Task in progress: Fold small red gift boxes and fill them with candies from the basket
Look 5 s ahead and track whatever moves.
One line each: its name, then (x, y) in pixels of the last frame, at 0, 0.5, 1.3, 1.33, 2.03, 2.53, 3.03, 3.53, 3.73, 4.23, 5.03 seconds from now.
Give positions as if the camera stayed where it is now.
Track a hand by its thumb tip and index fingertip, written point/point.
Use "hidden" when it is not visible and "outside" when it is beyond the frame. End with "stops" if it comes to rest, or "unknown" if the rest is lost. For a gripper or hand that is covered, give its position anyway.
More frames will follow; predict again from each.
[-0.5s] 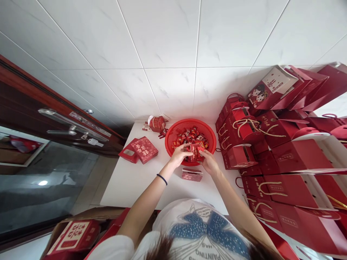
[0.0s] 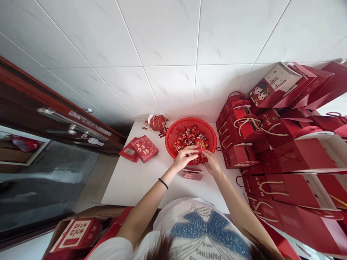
handful of red wrapped candies: (198, 156) (207, 157) (206, 155) (205, 155) (207, 155) (207, 156) (208, 156) (207, 157) (207, 156) (210, 156) (215, 161)
left hand: (197, 155)/(198, 152) (196, 159)/(202, 153) (182, 146)/(186, 142) (184, 147)/(187, 144) (177, 146)/(179, 143) (184, 150)/(187, 148) (187, 159)/(190, 160) (207, 159)/(206, 153) (206, 156)/(206, 153) (191, 160)/(191, 160) (187, 169)/(191, 172)
right hand: (200, 151)/(202, 152) (205, 155)/(207, 152) (205, 153)/(208, 153) (205, 153)/(208, 153) (205, 154)/(209, 154) (205, 154)/(209, 153) (206, 155)/(209, 153) (207, 156)/(209, 152) (210, 156)/(208, 154) (208, 158)/(210, 156) (212, 163)/(214, 160)

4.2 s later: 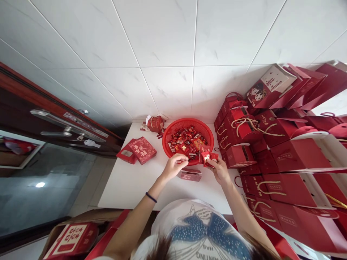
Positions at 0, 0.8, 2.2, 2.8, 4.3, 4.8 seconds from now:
red floral paper gift box: (190, 175) (193, 174) (192, 171) (193, 170) (199, 175) (205, 182)
handful of red wrapped candies: (208, 157) (213, 161) (196, 172) (193, 174) hidden hidden
left hand: (189, 161)/(189, 161) (185, 170)/(190, 173) (188, 179)/(191, 165) (188, 180)/(191, 165) (190, 163)/(191, 156) (197, 171)/(199, 171)
right hand: (207, 159)/(209, 156) (211, 163)/(212, 161) (200, 173)/(192, 171) (199, 168)/(200, 167) (208, 171)/(204, 165) (219, 173)/(213, 172)

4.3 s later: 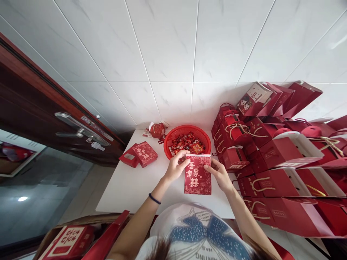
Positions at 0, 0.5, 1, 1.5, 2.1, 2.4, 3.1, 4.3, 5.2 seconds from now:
red floral paper gift box: (198, 175) (204, 180) (292, 90) (304, 90) (280, 100) (283, 99) (291, 97) (264, 108) (269, 108)
left hand: (189, 159)/(190, 154) (195, 164)/(197, 164) (189, 156)/(191, 155) (184, 161)/(186, 161) (187, 165)/(189, 165) (195, 162)/(198, 164) (255, 124)/(263, 127) (243, 124)/(247, 127) (219, 135)/(224, 136)
right hand: (205, 165)/(202, 162) (214, 164)/(209, 165) (327, 84)/(326, 80) (330, 85)/(328, 83) (296, 94)/(298, 91) unknown

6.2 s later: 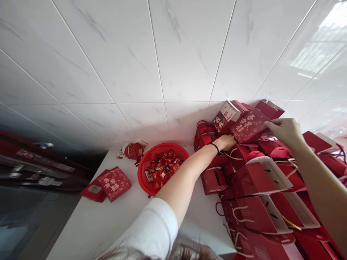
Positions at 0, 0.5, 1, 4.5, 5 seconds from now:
red floral paper gift box: (250, 126) (238, 129) (238, 130) (241, 132) (241, 132)
red floral paper gift box: (115, 183) (115, 183) (115, 183) (154, 230) (162, 216)
left hand: (233, 148)/(237, 145) (222, 145)/(224, 144) (222, 146)/(225, 147) (151, 219)/(154, 219) (141, 204)/(145, 201)
right hand: (263, 124)/(262, 127) (250, 127)/(251, 134) (253, 128)/(253, 135) (166, 212)/(162, 201) (169, 206)/(173, 217)

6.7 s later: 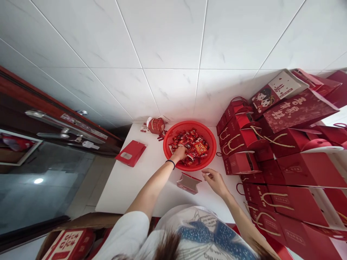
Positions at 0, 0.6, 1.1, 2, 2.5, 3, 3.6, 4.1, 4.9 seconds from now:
handful of red wrapped candies: hidden (196, 156) (198, 164) (203, 158) (201, 150) (189, 159) (199, 161) (199, 156) (213, 172)
left hand: (188, 157)/(190, 153) (194, 154)/(193, 153) (188, 149)/(190, 150) (189, 139)/(191, 137) (184, 146)/(183, 145) (180, 146)/(178, 147) (183, 149)/(181, 150) (195, 150)/(195, 152) (183, 154)/(184, 156)
right hand: (202, 173)/(200, 173) (197, 158)/(198, 153) (199, 166)/(201, 163) (201, 156)/(200, 156) (197, 153)/(199, 153) (184, 165)/(186, 163) (197, 155)/(196, 153) (199, 152)/(199, 150) (211, 165)/(211, 163)

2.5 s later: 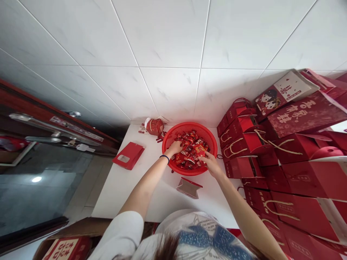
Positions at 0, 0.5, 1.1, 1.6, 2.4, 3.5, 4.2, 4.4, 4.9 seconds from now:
red floral paper gift box: (189, 188) (189, 188) (189, 188) (189, 188) (189, 188) (192, 192) stops
handful of red wrapped candies: (201, 154) (189, 163) (200, 166) (199, 161) (214, 178) (205, 194) (199, 192) (199, 189) (197, 185)
left hand: (184, 148)/(182, 148) (179, 149)/(178, 150) (183, 153)/(181, 154) (196, 155)/(196, 156) (183, 158)/(184, 160) (187, 190)/(191, 180) (190, 191)/(191, 178) (190, 191)/(190, 177) (192, 194)/(191, 178)
right hand: (198, 157)/(199, 157) (183, 169)/(186, 166) (197, 160)/(196, 157) (200, 156)/(200, 155) (212, 171)/(212, 169) (203, 190)/(204, 188) (194, 186)/(198, 189) (198, 183)/(199, 186) (197, 188)/(195, 186)

